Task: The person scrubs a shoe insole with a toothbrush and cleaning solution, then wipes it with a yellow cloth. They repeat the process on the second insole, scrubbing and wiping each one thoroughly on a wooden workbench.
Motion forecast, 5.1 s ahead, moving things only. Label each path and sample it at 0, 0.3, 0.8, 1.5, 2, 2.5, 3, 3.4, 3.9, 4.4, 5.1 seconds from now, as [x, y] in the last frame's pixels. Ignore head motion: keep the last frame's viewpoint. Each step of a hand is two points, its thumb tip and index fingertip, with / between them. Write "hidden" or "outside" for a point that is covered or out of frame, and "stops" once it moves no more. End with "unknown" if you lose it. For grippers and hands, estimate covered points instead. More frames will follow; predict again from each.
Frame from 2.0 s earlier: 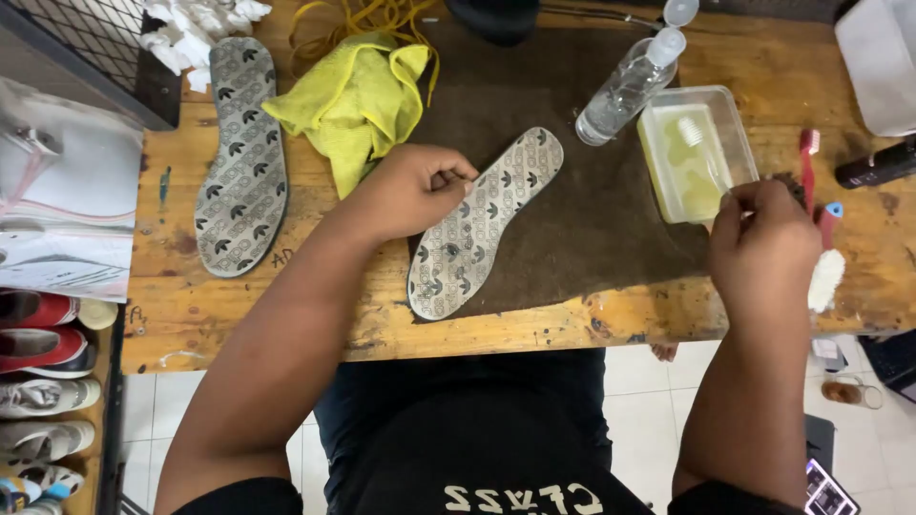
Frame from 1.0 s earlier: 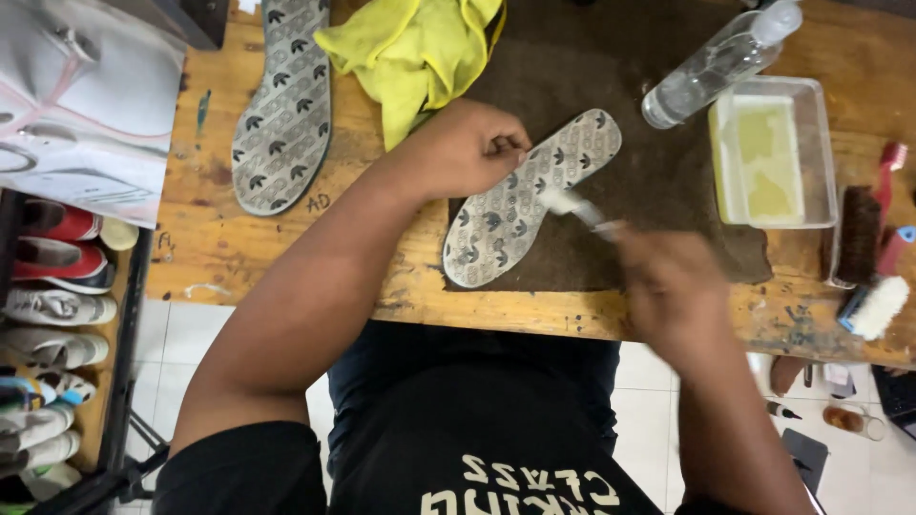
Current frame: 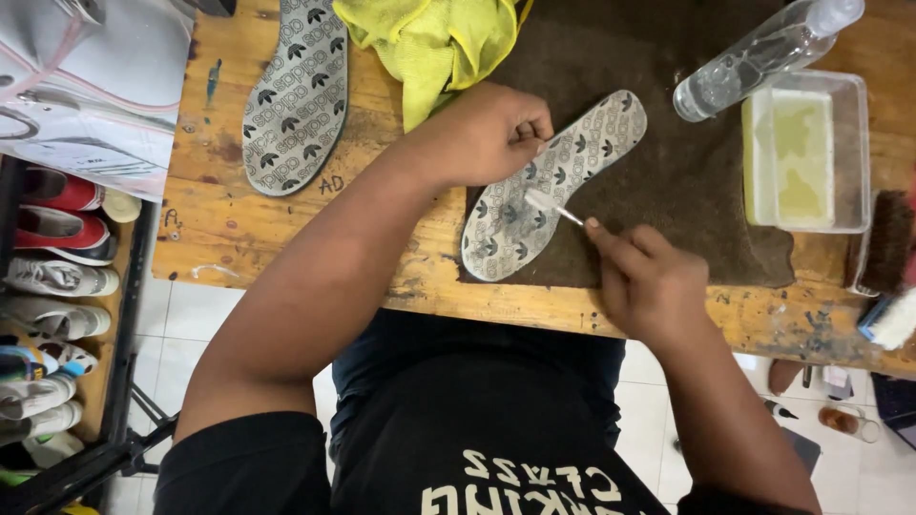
white toothbrush with clear handle: [564, 213] [520, 251] [556, 206] [774, 186] [808, 187] [733, 194] [554, 248] [531, 259] [578, 217] [541, 247] [499, 263]
right hand: [613, 248]/[592, 225] [563, 281]/[549, 257] [609, 242]/[582, 212] [807, 242]/[794, 210] [843, 237]/[829, 207] [778, 256]/[757, 223] [604, 266]/[581, 256] [577, 283]/[560, 266] [634, 250]/[610, 228] [585, 267]/[563, 251] [544, 280]/[526, 264]

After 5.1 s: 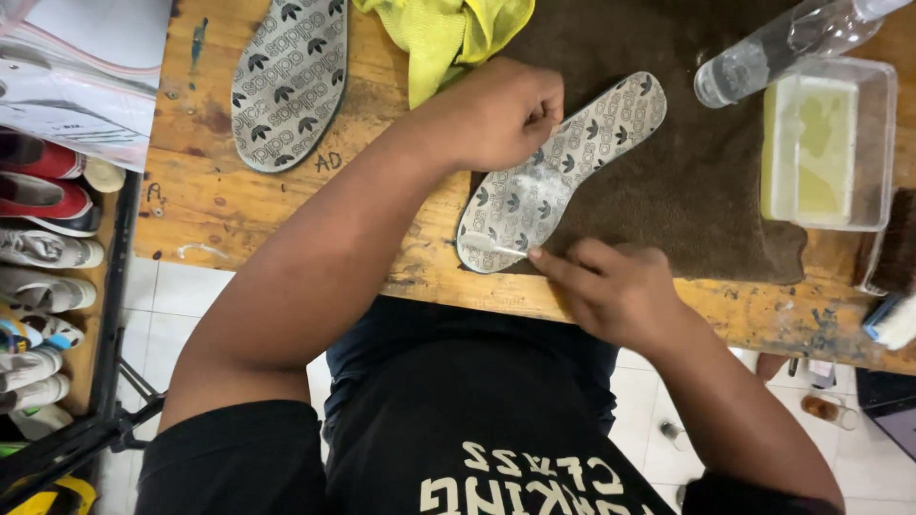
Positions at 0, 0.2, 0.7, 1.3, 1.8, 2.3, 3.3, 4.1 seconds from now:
white toothbrush with clear handle: [507, 250] [506, 244] [547, 203] [537, 221] [576, 178] [539, 250] [848, 165] [610, 206]
right hand: [552, 270]/[536, 252] [553, 264]/[532, 245] [605, 232]/[566, 212] [596, 248]/[560, 226] [627, 222]/[609, 193] [589, 277]/[567, 254] [866, 222]/[861, 199] [677, 249]/[642, 218]

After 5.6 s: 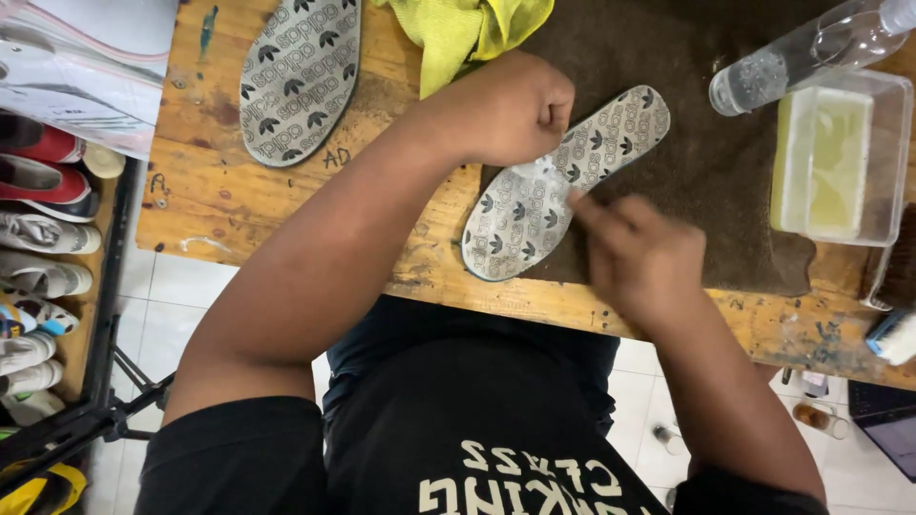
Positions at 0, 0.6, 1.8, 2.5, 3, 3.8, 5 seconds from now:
white toothbrush with clear handle: [557, 187] [557, 184] [542, 204] [507, 253] [533, 216] [529, 221] [516, 251]
right hand: [605, 225]/[574, 192] [609, 221]/[585, 197] [605, 234]/[566, 212] [548, 268]/[528, 255] [599, 242]/[554, 222] [588, 244]/[550, 224] [559, 273]/[540, 257]

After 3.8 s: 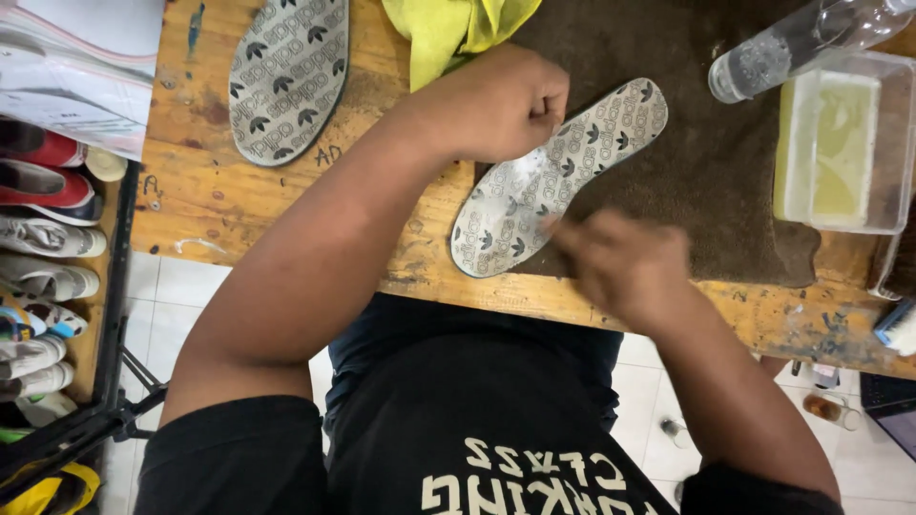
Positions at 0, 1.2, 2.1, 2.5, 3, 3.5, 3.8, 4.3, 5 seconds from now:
white toothbrush with clear handle: [525, 215] [513, 245] [508, 238] [500, 243] [540, 206] [527, 240] [533, 240] [552, 210] [525, 255]
right hand: [586, 237]/[546, 217] [556, 267]/[537, 250] [558, 259]/[531, 241] [545, 260]/[523, 248] [598, 229]/[567, 211] [573, 263]/[553, 245] [593, 253]/[560, 244] [615, 234]/[580, 213] [566, 274]/[553, 258]

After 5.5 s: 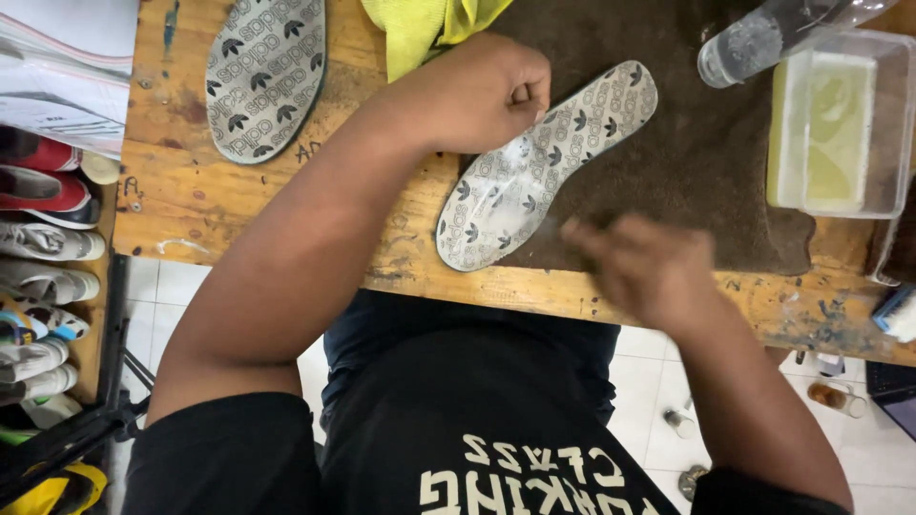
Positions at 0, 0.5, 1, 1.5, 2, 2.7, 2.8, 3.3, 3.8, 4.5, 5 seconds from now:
white toothbrush with clear handle: [541, 226] [840, 164] [836, 173] [867, 160] [602, 185] [594, 167] [566, 224] [564, 199] [584, 166] [589, 176] [569, 194]
grey patterned insole: [541, 163] [564, 152] [558, 140] [558, 139] [551, 137] [557, 135] stops
left hand: [531, 113]/[532, 128] [543, 106]/[546, 113] [534, 95]/[533, 106] [542, 94]/[532, 106] [533, 93]/[528, 105] [532, 97]/[528, 107] [532, 97]/[528, 107] [534, 98]/[528, 108] [537, 98]/[526, 107] [538, 99]/[536, 106] [533, 99]/[535, 110]
right hand: [604, 242]/[571, 230] [858, 222]/[859, 196] [878, 224]/[854, 189] outside/[891, 187] [644, 177]/[674, 190] [650, 112]/[678, 152] [596, 159]/[627, 192] [598, 141]/[607, 169] [620, 93]/[640, 105] [622, 104]/[644, 117] [603, 127]/[625, 148]

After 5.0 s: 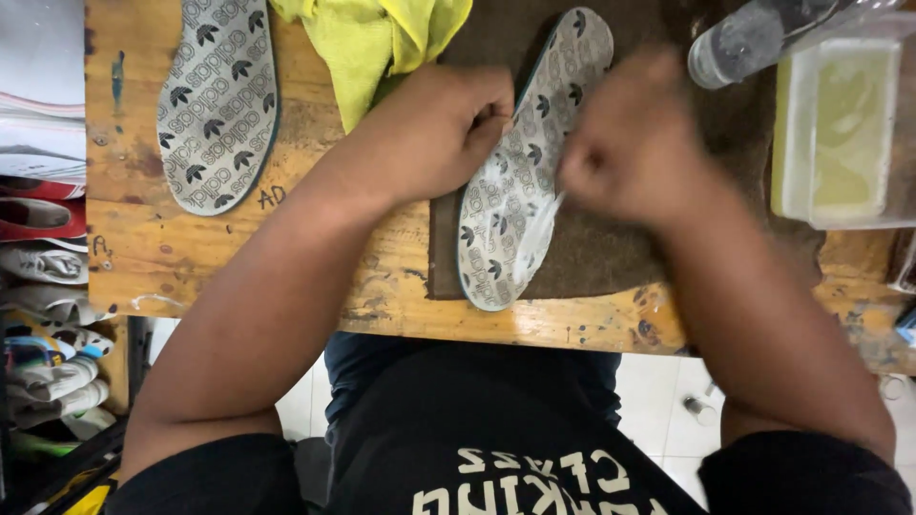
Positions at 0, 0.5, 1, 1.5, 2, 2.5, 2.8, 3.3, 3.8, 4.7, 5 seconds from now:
white toothbrush with clear handle: [550, 216] [522, 251] [525, 253] [535, 234] [552, 211] [556, 217] [529, 253] [514, 268] [530, 233] [508, 255] [541, 195]
right hand: [583, 143]/[607, 166] [540, 189]/[553, 209] [537, 192]/[559, 207] [560, 166]/[568, 193] [589, 132]/[616, 149] [582, 141]/[613, 154] [553, 189]/[569, 213] [524, 202]/[551, 227] [575, 186]/[575, 211] [535, 193]/[544, 217] [578, 128]/[595, 151]

